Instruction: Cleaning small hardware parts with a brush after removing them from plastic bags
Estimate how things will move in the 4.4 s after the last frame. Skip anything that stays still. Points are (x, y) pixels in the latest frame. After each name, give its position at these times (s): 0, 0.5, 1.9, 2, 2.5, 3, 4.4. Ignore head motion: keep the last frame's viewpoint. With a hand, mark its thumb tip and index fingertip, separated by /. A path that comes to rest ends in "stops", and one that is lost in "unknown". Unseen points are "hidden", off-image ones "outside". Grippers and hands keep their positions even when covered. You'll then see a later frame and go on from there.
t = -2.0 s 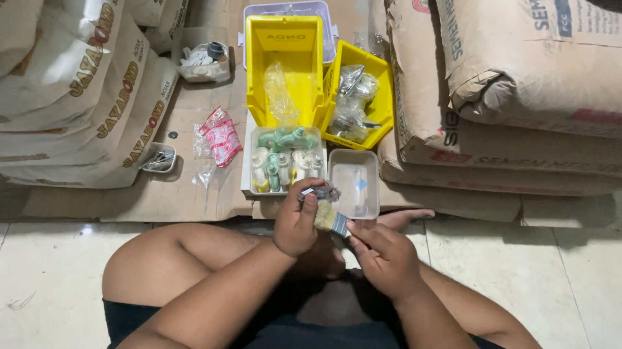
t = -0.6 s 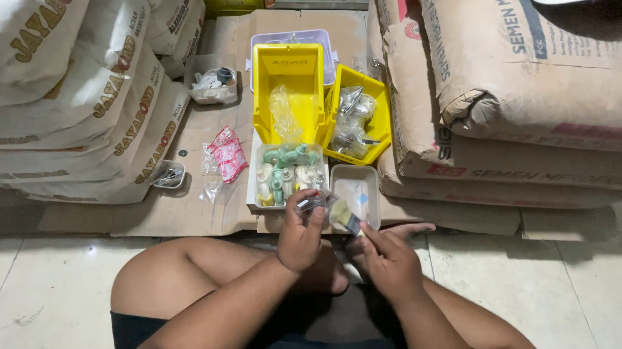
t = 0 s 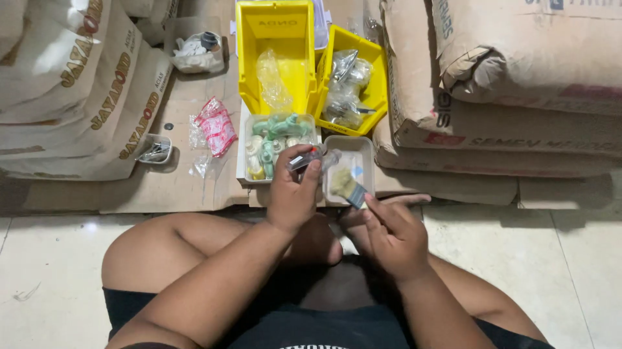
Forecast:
paintbrush with red-tipped cream handle: (360, 199) (378, 184) (394, 191) (400, 198) (390, 193) (394, 201) (411, 224)
clear plastic faucet: (309, 158) (326, 161) (348, 174) (345, 173) (346, 181) (349, 183) (350, 201)
left hand: (310, 160)/(302, 146) (331, 166)/(321, 146) (353, 182)/(354, 154) (350, 178)/(351, 150) (360, 190)/(358, 159) (364, 187)/(362, 159) (372, 204)/(363, 197)
right hand: (366, 214)/(366, 197) (383, 201)/(387, 184) (398, 201)/(395, 183) (406, 207)/(401, 187) (400, 196)/(391, 182) (406, 203)/(394, 187) (376, 215)/(378, 192)

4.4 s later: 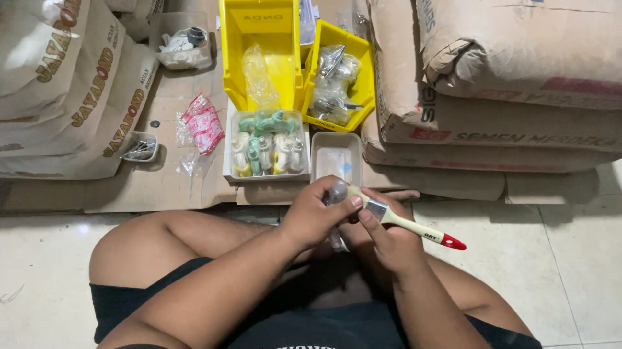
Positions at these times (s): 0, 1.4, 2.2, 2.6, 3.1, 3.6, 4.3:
paintbrush with red-tipped cream handle: (397, 220) (414, 213) (403, 227) (414, 229) (417, 230) (431, 222) (428, 229)
clear plastic faucet: (336, 197) (338, 203) (330, 205) (342, 197) (348, 203) (349, 197) (342, 196)
left hand: (358, 200)/(349, 193) (353, 214)/(348, 189) (345, 193)/(339, 189) (346, 183)/(350, 185) (349, 183)/(360, 186) (357, 202)/(356, 186) (343, 206)/(348, 184)
right hand: (361, 211)/(365, 188) (376, 200)/(389, 189) (365, 206)/(380, 195) (372, 205)/(387, 195) (368, 208)/(385, 196) (383, 199)/(396, 187) (381, 207)/(392, 194)

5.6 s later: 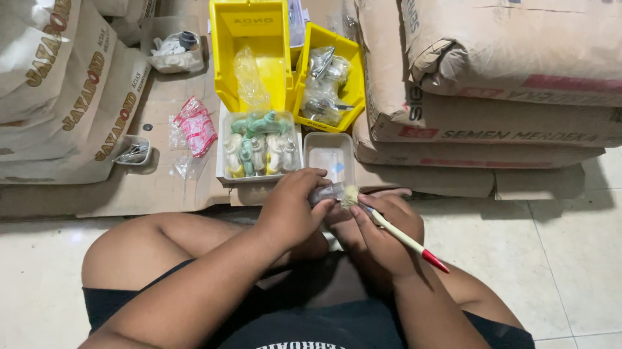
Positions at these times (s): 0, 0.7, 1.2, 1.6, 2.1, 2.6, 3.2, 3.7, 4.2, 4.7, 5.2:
paintbrush with red-tipped cream handle: (392, 228) (403, 221) (384, 229) (395, 227) (386, 235) (373, 245) (403, 224) (406, 211) (409, 219) (406, 222) (409, 209)
clear plastic faucet: (327, 194) (337, 190) (332, 182) (337, 179) (334, 181) (333, 180) (336, 180) (335, 182) (326, 179) (328, 181) (334, 185)
left hand: (328, 203)/(326, 183) (336, 195)/(337, 180) (328, 184)/(331, 172) (334, 185)/(331, 171) (332, 185)/(330, 172) (330, 186)/(329, 171) (335, 187)/(331, 172) (333, 188)/(327, 174) (321, 181)/(322, 169) (324, 186)/(321, 174) (330, 191)/(326, 179)
right hand: (351, 206)/(358, 198) (364, 197)/(374, 188) (339, 212)/(352, 200) (358, 200)/(369, 191) (349, 207)/(359, 200) (329, 223)/(339, 213) (365, 198)/(377, 189) (367, 192)/(379, 183) (367, 196)/(380, 186) (366, 198)/(376, 187) (373, 189)/(381, 175)

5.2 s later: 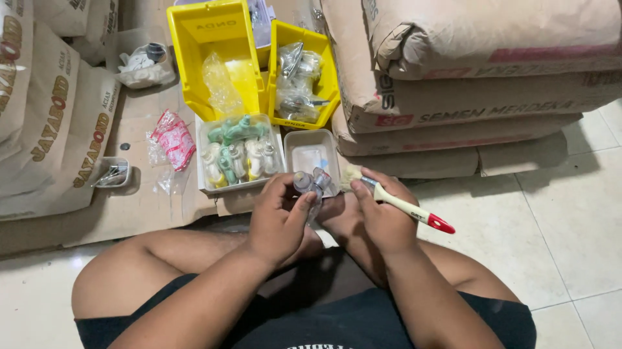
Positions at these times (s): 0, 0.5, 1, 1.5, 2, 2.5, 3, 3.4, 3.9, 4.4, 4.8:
paintbrush with red-tipped cream handle: (393, 200) (382, 209) (373, 229) (376, 215) (376, 218) (363, 238) (372, 228) (368, 232) (375, 221) (369, 227) (377, 221)
left hand: (311, 191)/(305, 179) (316, 197)/(307, 182) (311, 199)/(304, 185) (307, 190)/(302, 178) (313, 197)/(315, 178) (314, 196)/(312, 175) (317, 191)/(311, 172) (322, 192)/(316, 173) (318, 195)/(314, 177) (320, 196)/(316, 177) (323, 198)/(319, 177)
right hand: (355, 183)/(361, 169) (342, 197)/(348, 182) (329, 210)/(339, 194) (337, 197)/(343, 185) (337, 194)/(346, 181) (338, 215)/(340, 205) (340, 199)/(346, 189) (333, 202)/(334, 192) (342, 197)/(347, 186) (336, 200)/(340, 191) (344, 195)/(350, 185)

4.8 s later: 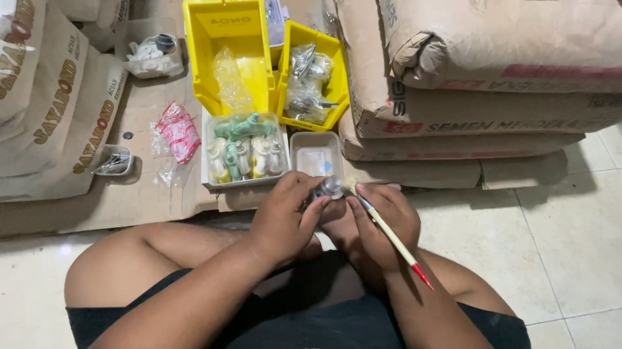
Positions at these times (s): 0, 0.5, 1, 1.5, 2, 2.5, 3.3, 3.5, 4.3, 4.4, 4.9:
paintbrush with red-tipped cream handle: (383, 225) (389, 221) (392, 199) (386, 187) (365, 194) (335, 207) (317, 200) (335, 189) (326, 182) (323, 172) (313, 181)
clear plastic faucet: (326, 189) (322, 183) (323, 174) (312, 168) (305, 162) (288, 164) (271, 158) (271, 159) (275, 165) (271, 162) (264, 163)
left hand: (329, 198)/(326, 177) (323, 192)/(327, 171) (318, 182)/(320, 164) (307, 178)/(306, 160) (299, 168)/(303, 149) (281, 170)/(285, 156) (266, 166)/(269, 152) (266, 168)/(269, 153) (278, 174)/(279, 161) (274, 168)/(272, 155) (273, 168)/(263, 155)
right hand: (350, 197)/(358, 187) (349, 197)/(357, 182) (356, 183)/(361, 168) (348, 173)/(357, 159) (322, 179)/(328, 168) (294, 191)/(298, 178) (280, 183)/(286, 171) (295, 174)/(302, 161) (283, 180)/(301, 186) (310, 177)/(313, 185) (339, 191)/(362, 203)

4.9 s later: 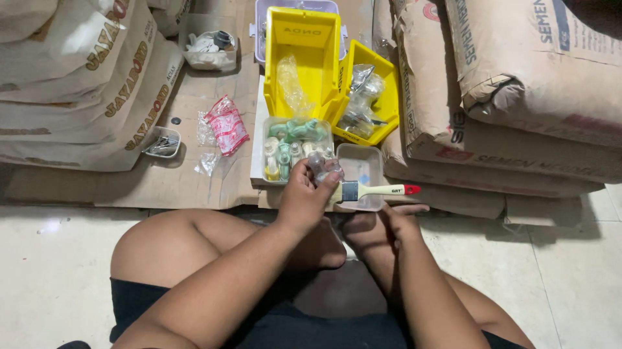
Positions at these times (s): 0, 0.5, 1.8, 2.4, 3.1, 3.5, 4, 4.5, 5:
paintbrush with red-tipped cream handle: (370, 191) (369, 186) (352, 182) (392, 185) (411, 190) (410, 194) (398, 201) (396, 199) (402, 198)
clear plastic faucet: (325, 168) (314, 167) (304, 161) (333, 161) (352, 172) (351, 176) (347, 175) (350, 182) (350, 182)
left hand: (336, 174)/(323, 160) (325, 172)/(311, 165) (315, 165)/(305, 154) (335, 164)/(334, 154) (343, 174)/(348, 165) (344, 172)/(345, 159) (341, 170)/(339, 158) (348, 177)/(348, 158) (341, 167)/(350, 151)
right hand: (378, 204)/(394, 218) (378, 248)/(402, 249) (299, 242)/(306, 224) (380, 181)/(380, 173) (400, 178)/(405, 178) (398, 183)/(404, 184) (380, 195)/(387, 187) (383, 196)/(387, 187) (391, 192)/(391, 185)

